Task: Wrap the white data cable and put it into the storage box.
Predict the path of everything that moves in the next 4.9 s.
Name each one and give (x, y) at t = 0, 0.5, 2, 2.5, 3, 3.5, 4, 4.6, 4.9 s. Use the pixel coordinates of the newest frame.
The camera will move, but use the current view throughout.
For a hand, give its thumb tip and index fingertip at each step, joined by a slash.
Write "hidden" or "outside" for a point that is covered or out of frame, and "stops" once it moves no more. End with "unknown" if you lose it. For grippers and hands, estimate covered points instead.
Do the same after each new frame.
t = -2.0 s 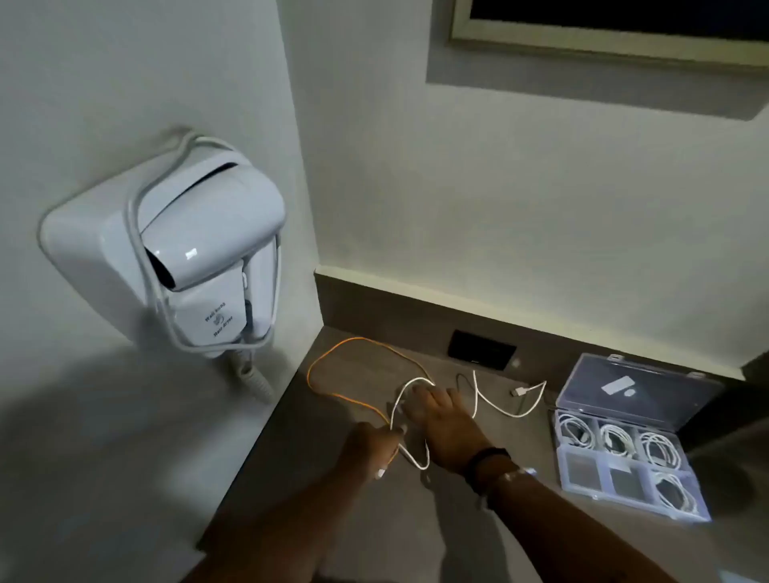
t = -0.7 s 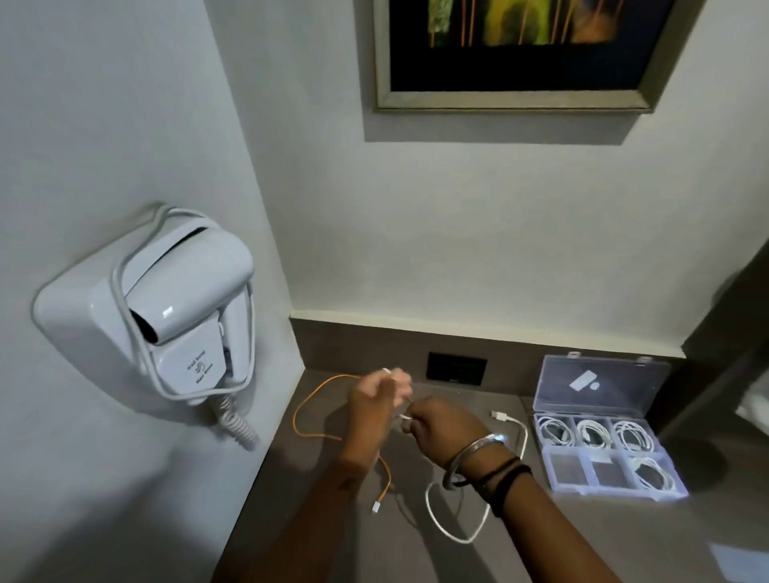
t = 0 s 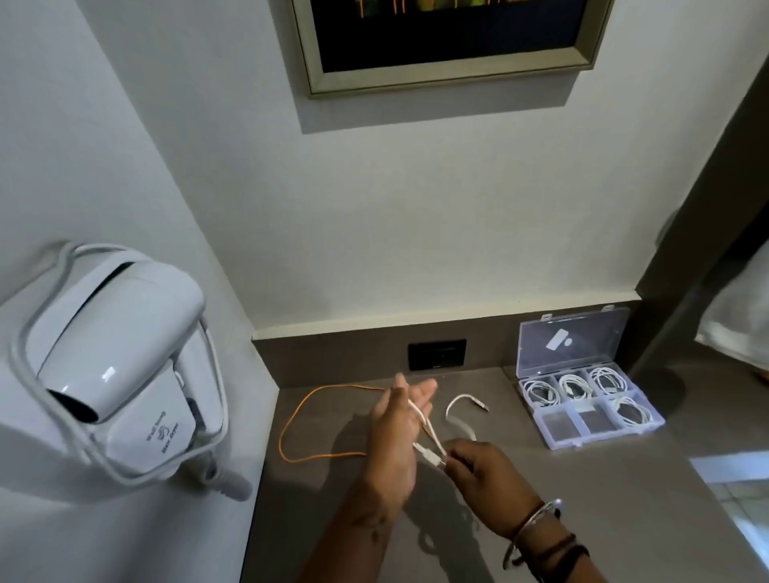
white data cable: (435, 435) (418, 466) (450, 439) (426, 429) (438, 406) (470, 481) (466, 472) (475, 461) (501, 478)
left hand: (404, 378)/(425, 391) (411, 422)/(410, 446) (449, 420)/(469, 434) (421, 400)/(436, 406) (409, 372)/(444, 413) (472, 430)/(476, 468) (442, 420)/(459, 465) (456, 404)/(447, 456) (487, 414)/(475, 455)
right hand: (439, 456)/(447, 479) (413, 468)/(424, 480) (459, 400)/(457, 400) (452, 466)/(476, 485) (459, 427)/(465, 445) (475, 454)/(468, 447) (460, 441)/(460, 424) (470, 465)/(466, 472) (498, 466)/(496, 471)

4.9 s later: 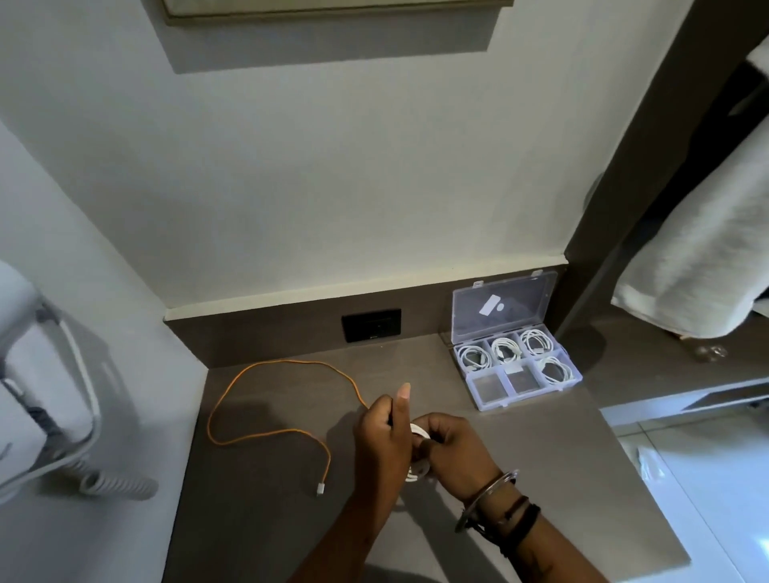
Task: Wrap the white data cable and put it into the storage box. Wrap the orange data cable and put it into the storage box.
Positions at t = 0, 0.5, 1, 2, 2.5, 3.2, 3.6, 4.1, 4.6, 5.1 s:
white data cable: (417, 452) (474, 415) (503, 379) (488, 387) (488, 390) stops
orange data cable: (245, 369) (245, 369) (245, 369) (245, 369) (245, 369) (245, 369) (245, 369) (252, 370) (318, 383) (294, 386)
left hand: (405, 390)/(393, 431) (452, 361)/(455, 399) (492, 357)/(488, 367) (484, 379)/(478, 382) (499, 399)/(483, 389) (494, 392)/(480, 390) (393, 407)/(383, 415) (325, 438)/(327, 455) (257, 393)/(270, 389) (225, 369)/(240, 387)
right hand: (415, 440)/(412, 445) (476, 405)/(473, 403) (506, 374)/(502, 369) (502, 392)/(502, 387) (500, 392)/(493, 380) (500, 386)/(499, 388) (465, 389)/(467, 393) (333, 437)/(309, 421) (274, 447)/(285, 455) (280, 411)/(288, 426)

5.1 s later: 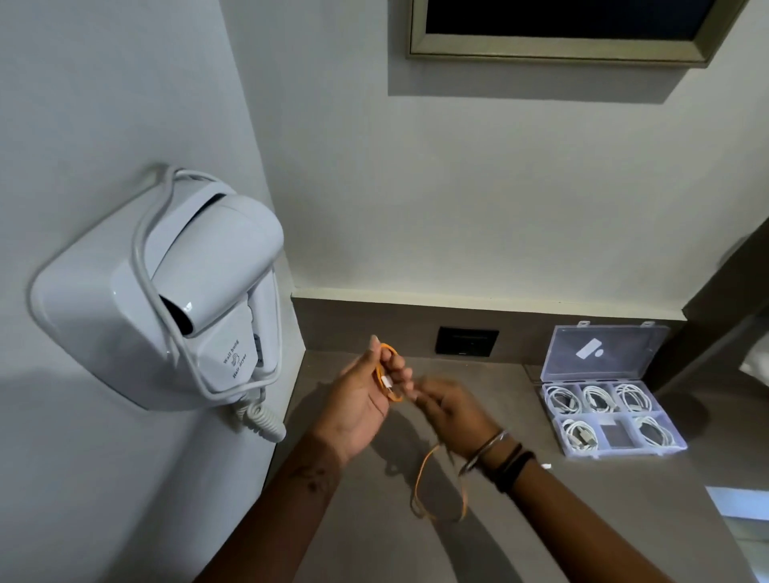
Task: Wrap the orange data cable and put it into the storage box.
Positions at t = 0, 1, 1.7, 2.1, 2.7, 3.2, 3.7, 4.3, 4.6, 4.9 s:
orange data cable: (392, 380) (446, 391) (461, 375) (447, 369) (439, 375) (469, 406) (479, 423) (518, 438) (588, 435) (628, 430)
left hand: (381, 342)/(394, 359) (452, 356)/(469, 394) (471, 358)/(485, 372) (460, 355)/(475, 365) (450, 354)/(465, 366) (470, 371)/(491, 387) (480, 399)/(500, 417) (513, 423)/(520, 410) (585, 432)/(591, 425) (634, 418)/(631, 416)
right hand: (410, 392)/(414, 407) (470, 353)/(473, 357) (488, 344)/(487, 351) (471, 389)/(480, 400) (456, 420)/(465, 433) (469, 427)/(481, 414) (477, 424)/(477, 407) (526, 423)/(527, 418) (591, 425)/(587, 426) (648, 414)/(638, 424)

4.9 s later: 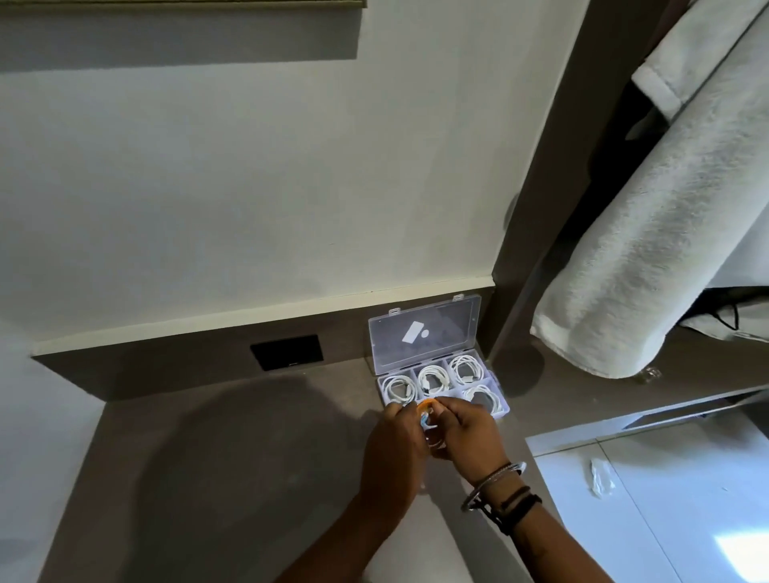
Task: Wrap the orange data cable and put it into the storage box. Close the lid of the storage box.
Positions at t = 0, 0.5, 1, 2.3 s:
orange data cable: (430, 423) (455, 400) (454, 428) (444, 414)
clear plastic storage box lid: (424, 333) (424, 333) (424, 333) (443, 394)
left hand: (422, 417)/(426, 412) (453, 395)/(455, 402) (451, 413)/(447, 420) (385, 440)/(408, 414)
right hand: (441, 405)/(431, 419) (464, 397)/(454, 397) (465, 433)/(464, 432) (486, 436)/(473, 410)

